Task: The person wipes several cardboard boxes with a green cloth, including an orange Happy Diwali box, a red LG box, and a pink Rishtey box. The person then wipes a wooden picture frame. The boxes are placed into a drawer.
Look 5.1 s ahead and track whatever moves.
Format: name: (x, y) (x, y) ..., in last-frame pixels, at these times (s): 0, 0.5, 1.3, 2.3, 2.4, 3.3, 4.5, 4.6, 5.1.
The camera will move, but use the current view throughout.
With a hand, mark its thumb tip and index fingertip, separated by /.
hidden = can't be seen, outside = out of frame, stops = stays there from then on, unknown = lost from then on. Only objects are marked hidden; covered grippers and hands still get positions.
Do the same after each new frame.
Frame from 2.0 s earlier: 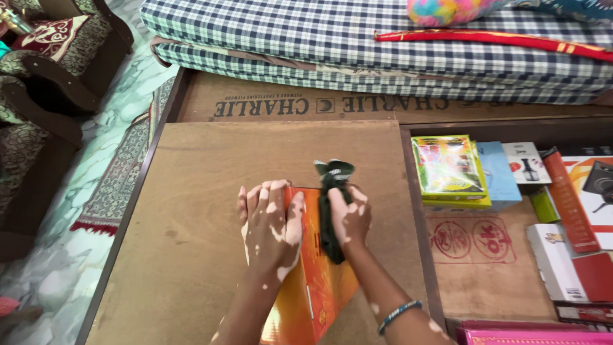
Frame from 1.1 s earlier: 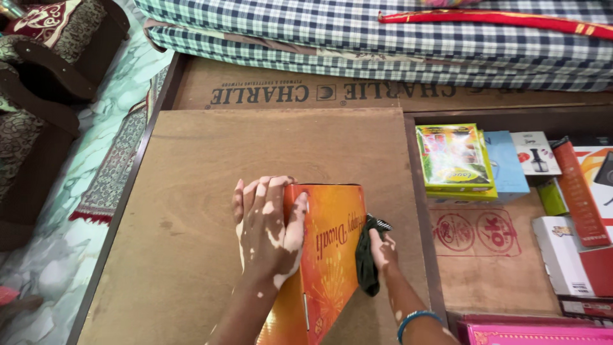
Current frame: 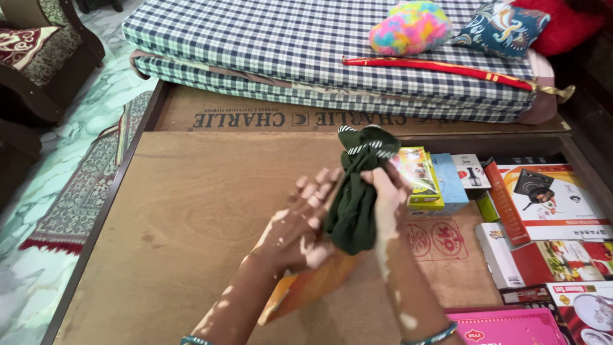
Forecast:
orange Happy Diwali box: (316, 264) (315, 247) (285, 268) (269, 243) (271, 232) (311, 249) (256, 275) (260, 278) (262, 272)
dark green cloth: (358, 192) (372, 218) (304, 248) (342, 237) (345, 223) (299, 229) (336, 256) (345, 260) (375, 258)
left hand: (341, 245)/(337, 186) (337, 225)/(316, 192) (298, 204)/(277, 190) (288, 240)/(282, 189) (289, 236)/(288, 181) (273, 256)/(264, 206) (274, 300)/(266, 240) (294, 296)/(289, 237) (325, 280)/(325, 227)
right hand: (376, 173)/(365, 168) (360, 187)/(362, 200) (306, 232)/(313, 209) (345, 207)/(340, 206) (347, 197)/(341, 197) (288, 214)/(295, 197) (332, 239)/(336, 226) (341, 239)/(346, 228) (381, 234)/(380, 231)

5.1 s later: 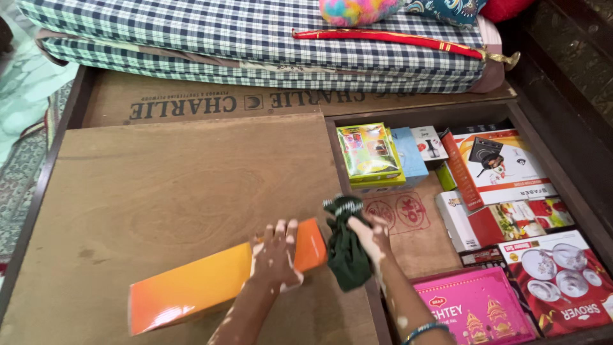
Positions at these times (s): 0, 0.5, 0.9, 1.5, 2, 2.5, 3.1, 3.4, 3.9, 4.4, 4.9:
orange Happy Diwali box: (228, 276) (321, 213) (315, 221) (297, 227) (273, 214) (236, 215) (214, 237) (219, 240) (225, 233) (234, 254) (221, 255)
dark green cloth: (347, 244) (307, 202) (297, 210) (344, 184) (321, 190) (254, 236) (278, 212) (302, 227) (273, 249) (303, 183) (326, 269)
left hand: (297, 274)/(292, 219) (317, 228)/(283, 179) (300, 232)/(267, 187) (330, 220)/(306, 163) (302, 190)/(250, 161) (244, 183)/(185, 176) (222, 228)/(160, 199) (219, 238)/(158, 202) (234, 220)/(167, 195) (248, 256)/(190, 211) (208, 248)/(134, 231)
right hand: (351, 219)/(349, 216) (282, 187)/(288, 165) (270, 201)/(275, 180) (337, 159)/(347, 147) (334, 167)/(334, 161) (251, 227)/(258, 210) (281, 190)/(289, 185) (310, 203)/(316, 203) (279, 224)/(295, 222) (322, 159)/(318, 155) (341, 240)/(350, 248)

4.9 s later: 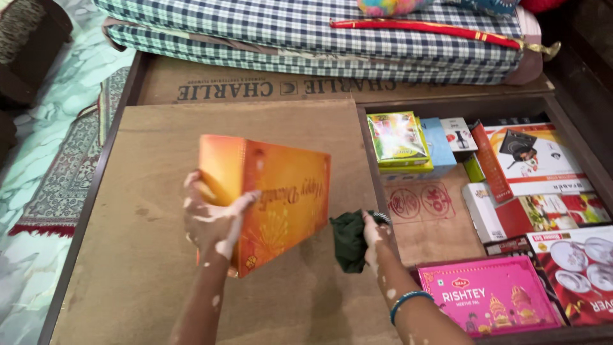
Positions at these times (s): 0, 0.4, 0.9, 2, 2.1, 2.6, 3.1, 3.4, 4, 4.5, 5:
orange Happy Diwali box: (265, 201) (261, 196) (328, 191) (474, 216) (474, 212) (464, 206) (441, 209) (432, 230) (438, 238) (451, 227) (451, 229)
dark green cloth: (351, 240) (327, 245) stops
left hand: (256, 193)/(198, 175) (205, 196)/(185, 193) (271, 187)/(276, 184) (431, 193)/(428, 195) (432, 189)/(420, 193) (418, 191)/(416, 189) (405, 201)/(399, 201) (390, 229)/(390, 230) (393, 248)/(388, 252) (415, 236)/(398, 230) (411, 243)/(397, 242)
right hand: (366, 211)/(374, 221) (360, 214)/(356, 220) (431, 193)/(433, 197) (550, 233)/(546, 237) (549, 233)/(547, 238) (523, 223)/(522, 226) (489, 225)/(496, 232) (481, 239)/(485, 245) (490, 244)/(500, 245) (469, 211)/(467, 197) (471, 220)/(465, 200)

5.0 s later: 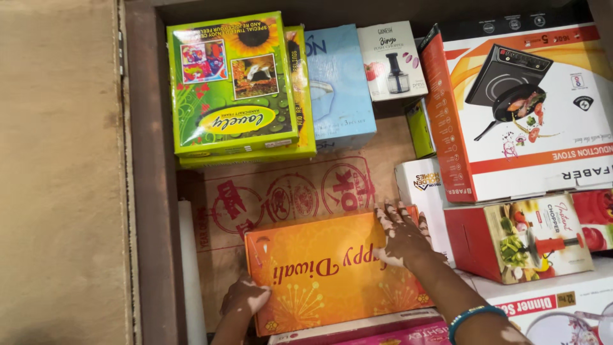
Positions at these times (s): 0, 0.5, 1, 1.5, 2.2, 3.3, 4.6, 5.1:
orange Happy Diwali box: (337, 268) (329, 243) stops
left hand: (266, 290)/(249, 281) (264, 273)/(266, 271) outside outside unknown
right hand: (376, 253)/(380, 206) (331, 267)/(332, 245) outside outside unknown

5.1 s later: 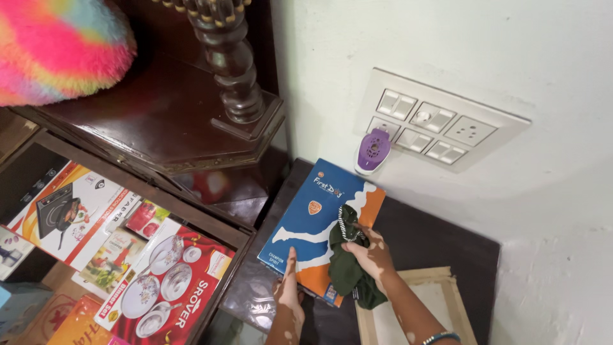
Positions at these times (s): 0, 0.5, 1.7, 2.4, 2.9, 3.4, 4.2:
dark green cloth: (352, 261) (352, 244) outside outside outside outside outside
blue and orange First Day box: (322, 232) (289, 248) outside outside outside outside outside
left hand: (292, 253)/(288, 273) (249, 243)/(254, 244) outside outside outside outside outside
right hand: (344, 243)/(353, 223) (347, 229)/(347, 211) outside outside/(114, 327) outside outside outside

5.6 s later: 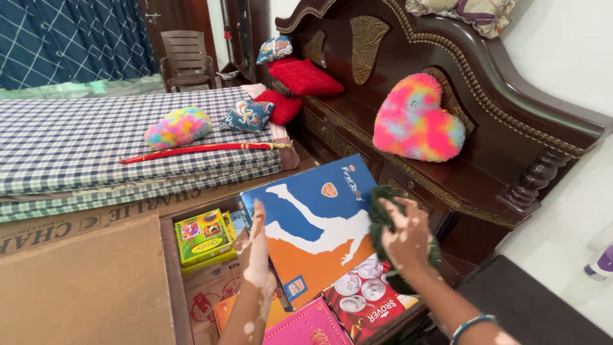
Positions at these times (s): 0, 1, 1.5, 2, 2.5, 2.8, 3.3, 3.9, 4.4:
dark green cloth: (397, 238) (381, 229) (399, 224) (385, 229) (336, 254) (345, 253) (377, 239) (370, 235) (372, 231)
blue and orange First Day box: (314, 225) (334, 262) (324, 245) (315, 205) (301, 180) (313, 175) (306, 228) (298, 271) (296, 273)
left hand: (259, 204)/(269, 213) (308, 231)/(304, 230) (284, 211)/(284, 210) (264, 195)/(265, 195) (251, 194)/(261, 188) (261, 202)/(271, 200) (333, 244)/(343, 179) (332, 271)/(306, 218) (333, 261)/(299, 247)
right hand: (387, 227)/(382, 201) (352, 219)/(350, 202) (390, 200)/(394, 193) (394, 199)/(392, 201) (346, 212)/(329, 216) (349, 214)/(343, 211) (352, 244)/(354, 209) (372, 244)/(360, 207) (368, 226)/(364, 209)

